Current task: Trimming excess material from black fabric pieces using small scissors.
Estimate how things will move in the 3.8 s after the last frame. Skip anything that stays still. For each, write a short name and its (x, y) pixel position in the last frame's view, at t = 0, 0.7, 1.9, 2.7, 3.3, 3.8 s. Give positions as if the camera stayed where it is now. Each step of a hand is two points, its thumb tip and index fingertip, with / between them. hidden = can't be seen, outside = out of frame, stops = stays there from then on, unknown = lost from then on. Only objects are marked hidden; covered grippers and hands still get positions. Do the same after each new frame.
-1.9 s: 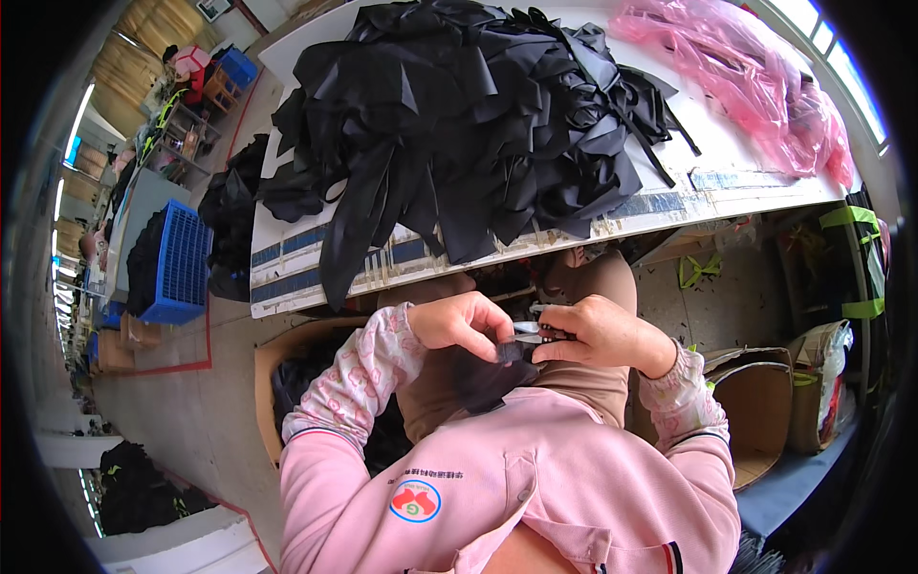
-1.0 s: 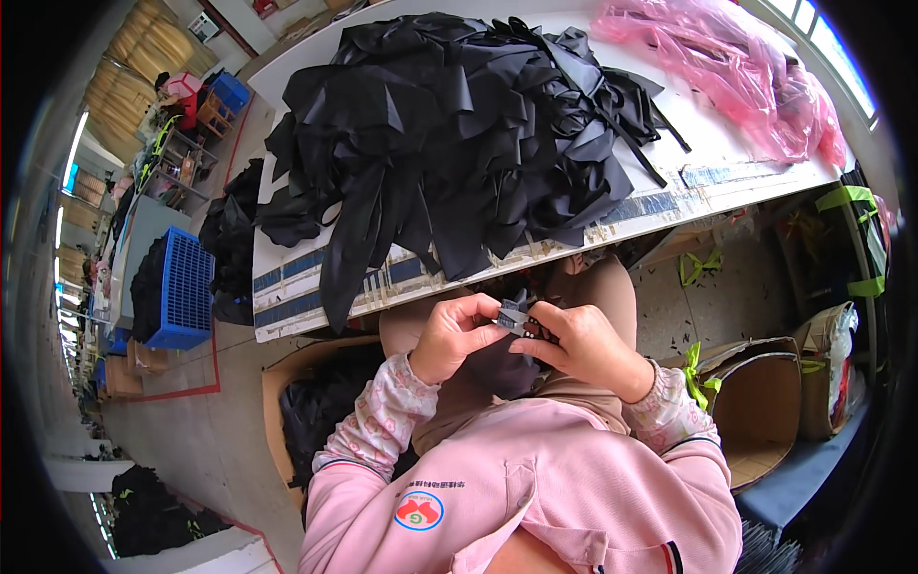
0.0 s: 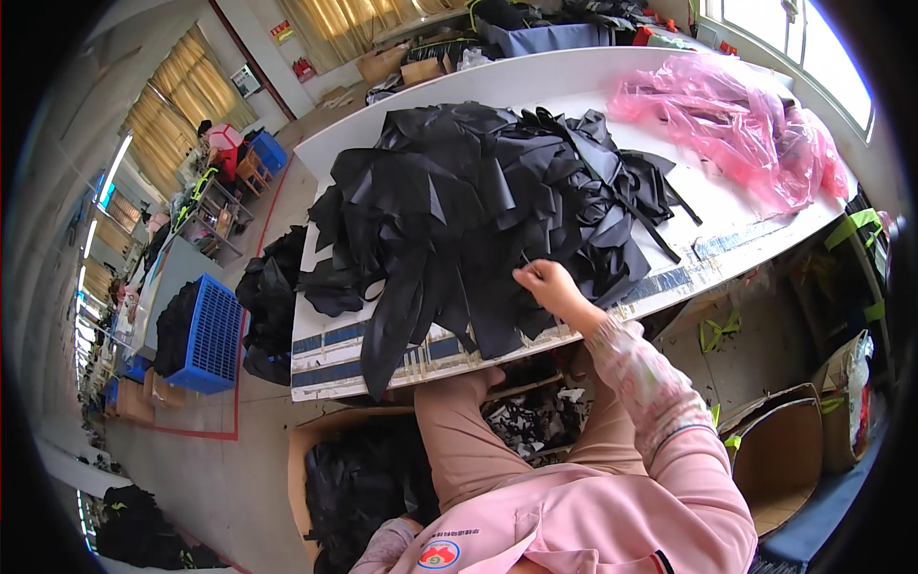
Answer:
small metal thread scissors: hidden hidden hidden (623, 344) (633, 357) (560, 381)
black fabric piece: (495, 273) (519, 304) (537, 368) (552, 359) (556, 370) (539, 384)
left hand: (413, 539)/(407, 534) (469, 369)/(461, 342) (516, 363)/(510, 358) (514, 377)/(482, 334) (522, 390)/(518, 367) (529, 393)/(526, 376)
right hand: (515, 275)/(526, 286) (610, 343)/(595, 315) (566, 374)/(560, 351) (597, 355)/(608, 327) (605, 360)/(617, 335) (548, 386)/(554, 374)

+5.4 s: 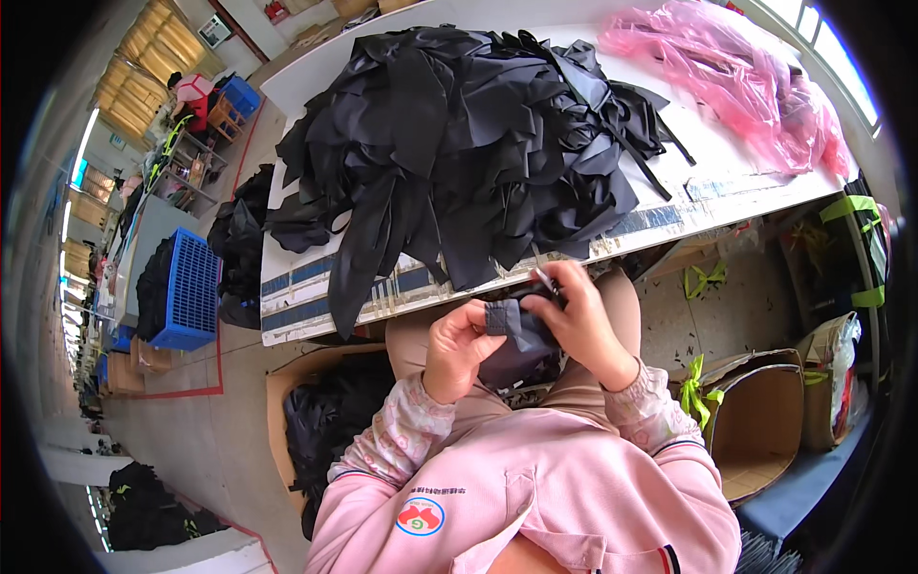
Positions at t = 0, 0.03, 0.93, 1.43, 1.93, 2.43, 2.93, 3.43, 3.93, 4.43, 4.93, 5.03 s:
small metal thread scissors: (552, 287) (554, 280) (518, 332) (521, 333) (535, 332) (540, 343) (543, 341) (545, 359) (535, 373) (556, 342) (540, 336) (541, 336)
black fabric piece: (516, 334) (516, 330) (502, 295) (504, 297) (509, 319) (517, 333) (521, 339) (516, 386) (513, 403) (522, 363) (521, 326) (520, 327)
left hand: (507, 345)/(505, 334) (504, 340)/(501, 330) (498, 330)/(496, 321) (504, 337)/(500, 327) (501, 338)/(502, 327) (504, 351)/(511, 341) (510, 360)/(516, 350) (495, 374)/(504, 369) (502, 389)/(510, 387) (513, 359)/(522, 352) (514, 334)/(521, 322) (514, 334)/(520, 322)
right hand: (527, 309)/(537, 288) (534, 303)/(547, 280) (502, 353)/(524, 342) (507, 349)/(530, 349) (520, 350)/(543, 353) (531, 364)/(560, 348) (536, 362)/(561, 350) (544, 383)/(560, 361) (538, 397)/(547, 370) (547, 369)/(569, 350) (531, 358)/(558, 339) (534, 360)/(557, 339)

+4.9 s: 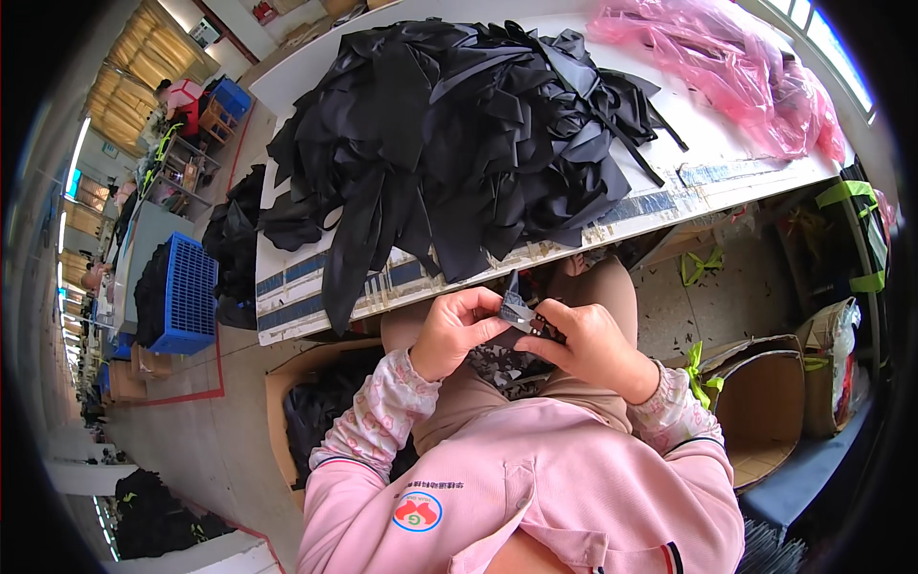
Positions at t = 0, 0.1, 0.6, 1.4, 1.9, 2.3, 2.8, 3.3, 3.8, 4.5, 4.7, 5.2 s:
small metal thread scissors: (532, 324) (533, 325) (537, 325) (535, 372) (536, 368) (536, 372) (536, 371) (553, 328) (524, 330) (524, 317) (503, 298) hidden
black fabric piece: (512, 316) (512, 316) (514, 334) (504, 405) (505, 401) (504, 402) (503, 402) (411, 346) hidden hidden hidden hidden
black fabric piece: (353, 250) (353, 250) (353, 250) (353, 250) (353, 250) (353, 250) (353, 250) (353, 250) (353, 250) (329, 245) (322, 270) (393, 386)
left hand: (506, 323)/(512, 311) (506, 323)/(512, 312) (510, 328)/(513, 317) (493, 389)/(503, 385) (493, 387)/(498, 385) unknown
right hand: (524, 347)/(551, 328) (527, 349)/(550, 328) (527, 344)/(558, 332) (542, 400)/(558, 370) (542, 398)/(559, 368) (542, 400)/(553, 371) (541, 394)/(555, 371) (551, 352)/(560, 331) (518, 348)/(527, 331) (511, 328)/(513, 327) (486, 304)/(481, 305) (470, 334)/(447, 279)

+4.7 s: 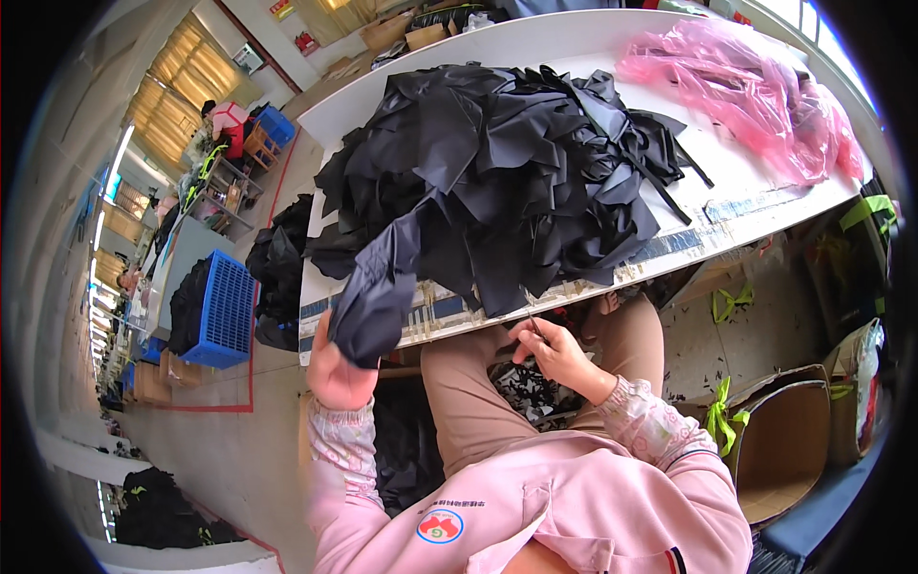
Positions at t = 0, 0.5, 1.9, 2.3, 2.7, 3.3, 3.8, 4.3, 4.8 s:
small metal thread scissors: (539, 333) hidden (622, 309) (600, 356) (570, 339) (573, 338) (577, 318) (575, 314) (544, 358)
black fabric piece: (376, 297) (440, 400) (549, 338) (536, 356) (532, 353) (529, 368) (534, 369) (516, 350) (507, 319)
left hand: (331, 356)/(332, 316) (352, 418)/(364, 407) (524, 345)/(513, 314) (526, 349)/(521, 329) (523, 350)/(523, 338) (525, 356)/(528, 342) (534, 371)/(535, 360) (519, 352)/(518, 340) (519, 351)/(514, 338)
right hand: (523, 338)/(518, 338) (510, 359)/(491, 310) (590, 315)/(611, 300) (569, 340)/(576, 310) (546, 347)/(558, 333) (546, 345)/(558, 340) (545, 344)/(550, 333) (557, 334)/(569, 316) (530, 374)/(540, 377)

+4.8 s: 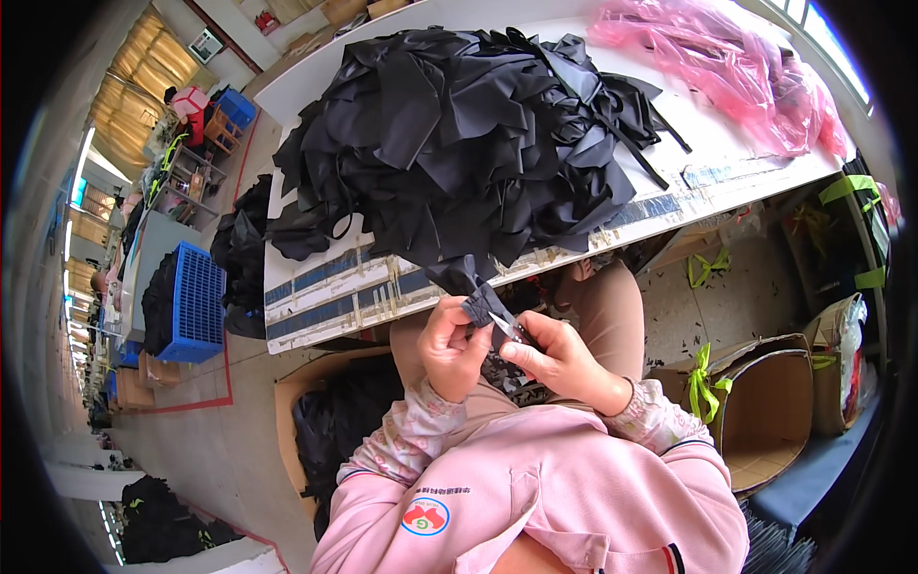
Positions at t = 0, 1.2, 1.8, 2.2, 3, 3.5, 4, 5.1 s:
small metal thread scissors: (518, 333) (521, 327) (535, 329) (539, 336) (544, 347) (544, 377) (531, 385) (549, 346)
black fabric piece: (476, 291) (474, 298) (500, 317) (511, 331) (522, 343) (515, 382) (514, 390) (515, 342)
left hand: (490, 326)/(484, 313) (506, 338)/(498, 327) (500, 337)/(500, 325) (502, 352)/(507, 340) (506, 372)/(512, 364) (491, 394)/(496, 390) (494, 399)/(501, 398) (510, 348)/(518, 340)
right hand: (503, 351)/(515, 353) (505, 347)/(529, 339) (526, 350)/(550, 348) (535, 359)/(564, 343) (540, 369)/(565, 355) (546, 405)/(559, 380) (540, 409)/(549, 381) (545, 368)/(567, 351)

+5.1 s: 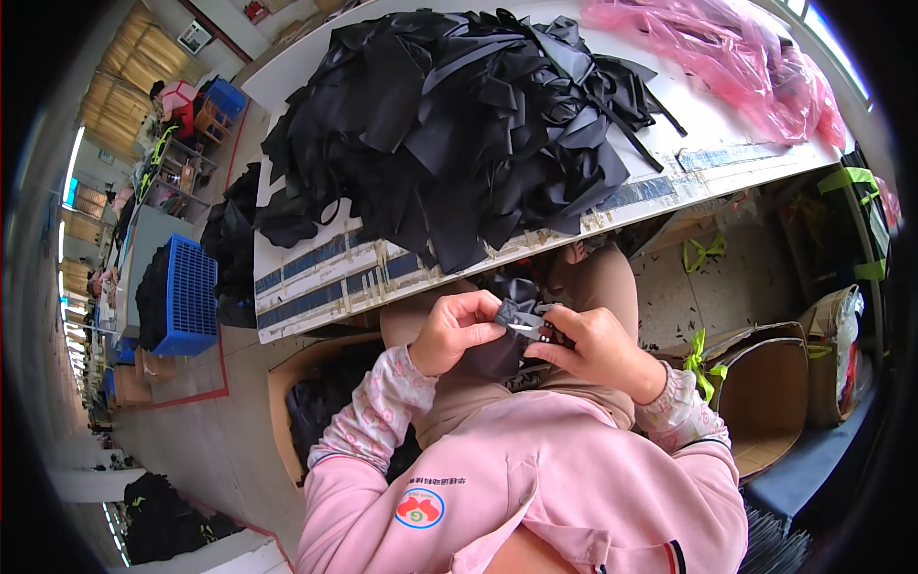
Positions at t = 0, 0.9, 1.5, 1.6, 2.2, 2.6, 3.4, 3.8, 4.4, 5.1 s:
small metal thread scissors: (539, 330) (532, 334) (566, 284) (562, 278) hidden hidden (547, 306) (547, 314) (543, 299) (533, 270)
black fabric piece: (505, 326) (505, 322) (403, 338) (394, 343) (362, 410) (391, 401) hidden hidden hidden hidden
black fabric piece: (287, 225) (287, 225) (287, 225) (287, 225) (287, 225) (287, 225) (287, 225) (290, 229) (401, 303) (428, 331)
left hand: (499, 333)/(507, 324) (507, 340)/(508, 329) (376, 339)/(365, 336) (362, 339)/(351, 337) (373, 429)/(359, 415) (437, 437)/(433, 436) (329, 249)/(320, 238) (322, 245)/(319, 243) (375, 288)/(408, 256) (391, 274)/(409, 297)
right hand: (535, 354)/(558, 336) (521, 353)/(549, 337) (560, 295)/(571, 288) (566, 283)/(572, 276) (452, 297)/(466, 293) (462, 289)/(464, 288) (539, 310)/(549, 307) (537, 320)/(547, 315) (464, 320)/(462, 277) (520, 296)/(517, 253)

